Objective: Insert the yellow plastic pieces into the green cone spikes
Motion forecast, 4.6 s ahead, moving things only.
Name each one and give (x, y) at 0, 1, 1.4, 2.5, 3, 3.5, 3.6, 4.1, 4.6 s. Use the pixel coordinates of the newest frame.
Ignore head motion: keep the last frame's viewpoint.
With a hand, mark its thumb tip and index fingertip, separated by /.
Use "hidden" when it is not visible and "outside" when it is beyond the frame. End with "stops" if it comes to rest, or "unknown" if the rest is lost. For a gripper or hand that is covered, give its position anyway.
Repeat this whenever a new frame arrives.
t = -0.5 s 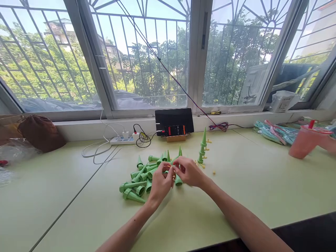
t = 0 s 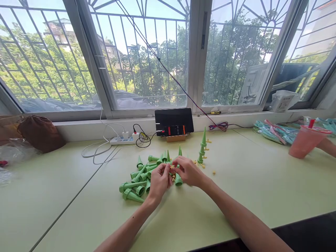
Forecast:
small yellow plastic piece: (172, 167) (178, 157) (177, 157) (177, 158) (179, 155) (179, 156) (178, 157) (177, 158) (175, 162)
green cone spike: (178, 179) (178, 179) (178, 178) (180, 178) (173, 164) (166, 159) stops
left hand: (172, 163)/(172, 171) (179, 173)/(178, 179) (181, 179)/(181, 181) (182, 182)/(177, 184) (177, 170)/(171, 172) (170, 165)/(166, 166) stops
right hand: (174, 168)/(173, 169) (179, 158)/(177, 160) (178, 159)/(177, 161) (178, 160)/(176, 162) (180, 158)/(178, 160) (179, 160)/(178, 163) (178, 160)/(177, 162) (177, 160)/(176, 163) (175, 163)/(173, 163)

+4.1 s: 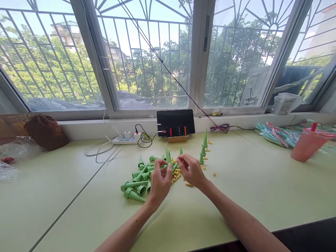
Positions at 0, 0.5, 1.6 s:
right hand: (178, 161)/(177, 163) (176, 163)/(174, 164) (176, 162)/(181, 171)

